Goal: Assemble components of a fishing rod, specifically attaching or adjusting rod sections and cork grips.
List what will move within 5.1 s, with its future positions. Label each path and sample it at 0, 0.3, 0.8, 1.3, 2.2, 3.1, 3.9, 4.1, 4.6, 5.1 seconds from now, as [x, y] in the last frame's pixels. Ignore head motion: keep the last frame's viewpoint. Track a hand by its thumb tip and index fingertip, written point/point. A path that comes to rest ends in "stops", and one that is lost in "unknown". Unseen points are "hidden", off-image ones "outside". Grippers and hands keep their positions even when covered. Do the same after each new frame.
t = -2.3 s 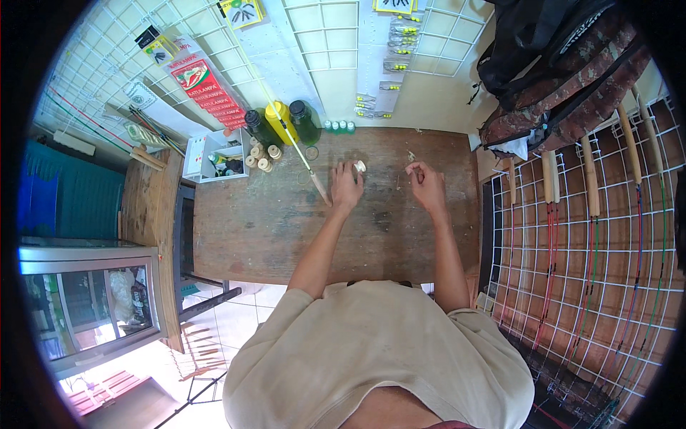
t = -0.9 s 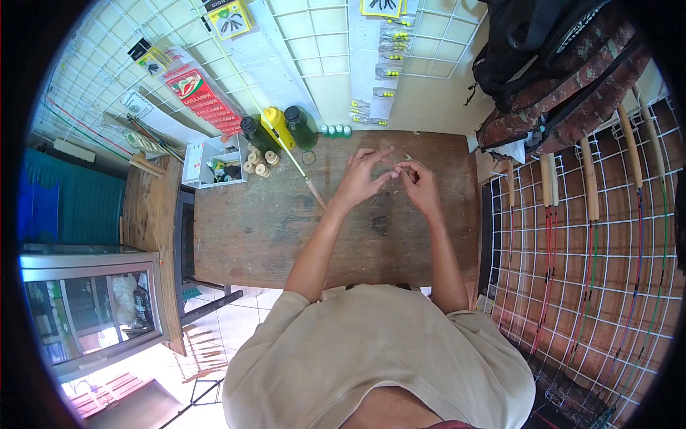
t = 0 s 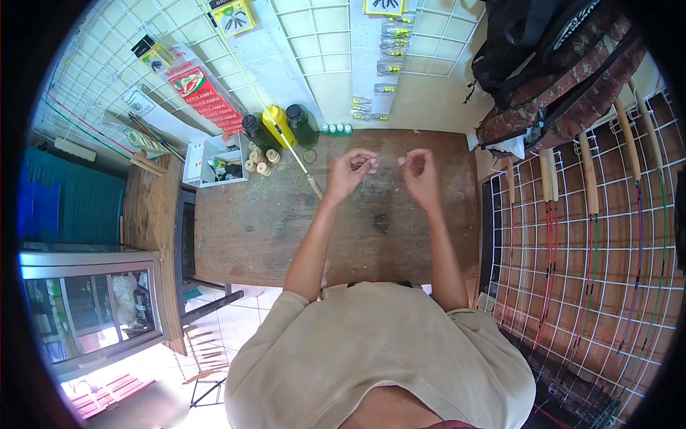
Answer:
thin fishing line: [388, 161] [376, 160] [377, 166] [390, 154] [432, 132] [391, 155] [374, 156] [354, 155] [308, 144] [302, 135]
left hand: [371, 162]/[374, 156] [370, 158]/[373, 154] [371, 158]/[373, 153] [356, 160]/[358, 157] [357, 146]/[360, 120] [386, 158]/[387, 156] [363, 164]/[364, 158] [342, 164]/[341, 155] [300, 151]/[291, 139] [291, 135]/[289, 128]
right hand: [406, 157]/[412, 150] [377, 174]/[382, 160] [384, 170]/[385, 162] [419, 147]/[416, 148] [458, 137]/[458, 137] [405, 156]/[397, 146] [383, 156]/[381, 150] [363, 157]/[361, 152] [318, 149]/[317, 144] [310, 141]/[311, 140]

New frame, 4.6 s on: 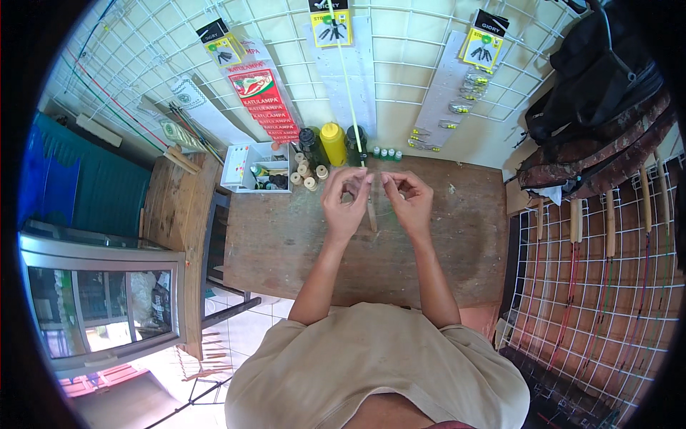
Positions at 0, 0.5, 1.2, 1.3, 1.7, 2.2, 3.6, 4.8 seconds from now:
left hand: [369, 179]/[361, 166] [360, 161]/[359, 154] [360, 162]/[360, 156] [361, 162]/[360, 156] [361, 161]/[359, 154] [365, 166]/[363, 159] [361, 167]/[356, 159] [362, 172]/[354, 164]
right hand: [384, 179]/[383, 174] [375, 169]/[375, 168] [372, 170]/[372, 168] [372, 170]/[372, 168] [373, 167]/[372, 166] [371, 168]/[370, 157] [370, 171]/[369, 157] [371, 170]/[369, 167]

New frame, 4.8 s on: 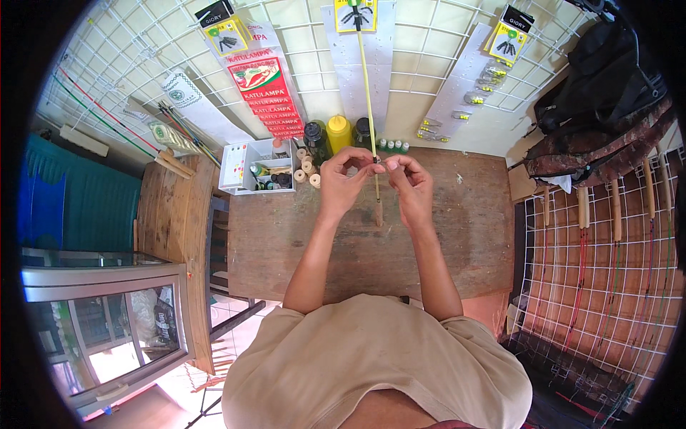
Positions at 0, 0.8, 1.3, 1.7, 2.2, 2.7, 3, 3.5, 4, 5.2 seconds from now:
pale yellow fishing rod with cork grip: [372, 127] [373, 127] [375, 128] [375, 128] [372, 126] [371, 119] [359, 108] [365, 74] [369, 61] [380, 38]
left hand: [379, 168]/[370, 159] [378, 169]/[370, 160] [377, 169]/[371, 158] [370, 167]/[368, 155] [366, 163]/[365, 154] [365, 148]/[363, 141] [363, 140]/[361, 133] [367, 124]/[366, 117] [367, 100]/[367, 93] [378, 61]/[369, 44]
right hand: [389, 165]/[386, 161] [387, 165]/[382, 163] [387, 165]/[381, 163] [382, 168]/[379, 159] [376, 169]/[377, 156] [373, 167]/[375, 157] [371, 173]/[371, 160] [378, 134]/[386, 109] [381, 113]/[384, 97] [393, 69]/[398, 58]

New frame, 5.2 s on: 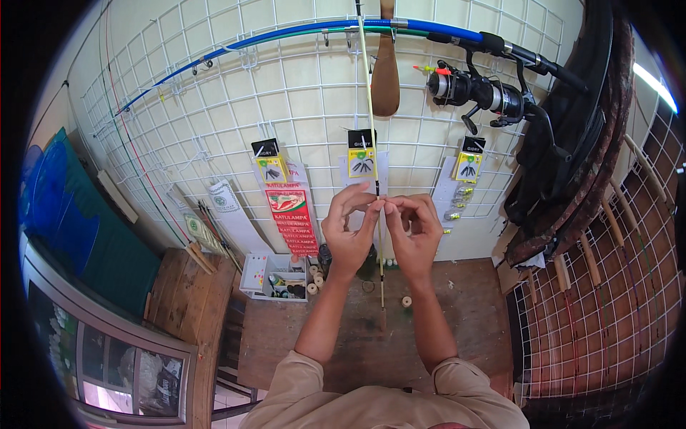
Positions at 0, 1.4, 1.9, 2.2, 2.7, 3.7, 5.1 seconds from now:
pale yellow fishing rod with cork grip: [377, 184] [386, 185] [377, 188] [371, 192] [364, 202] [344, 293] [308, 313]
left hand: [376, 202]/[370, 190] [376, 194]/[378, 181] [373, 185]/[373, 178] [366, 180]/[365, 175] [360, 195]/[358, 189] [320, 289]/[318, 285] [287, 308]/[290, 308]
right hand: [386, 207]/[389, 198] [387, 198]/[388, 186] [377, 204]/[382, 185] [364, 238]/[364, 221] [390, 261]/[381, 252] [402, 303]/[396, 297] [323, 316]/[320, 311]

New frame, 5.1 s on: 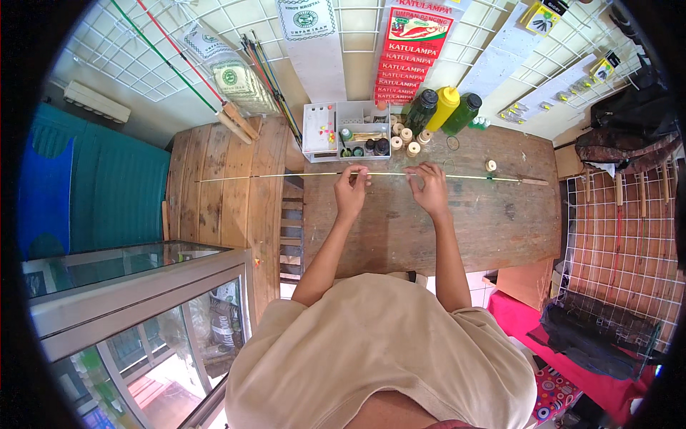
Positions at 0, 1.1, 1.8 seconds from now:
pale yellow fishing rod with cork grip: [391, 174] [388, 176] [375, 177]
left hand: [365, 170]/[366, 169] [365, 180]/[351, 166] [342, 176]/[341, 172]
right hand: [410, 177]/[407, 171] [391, 181]/[391, 177] [383, 177]/[383, 174]

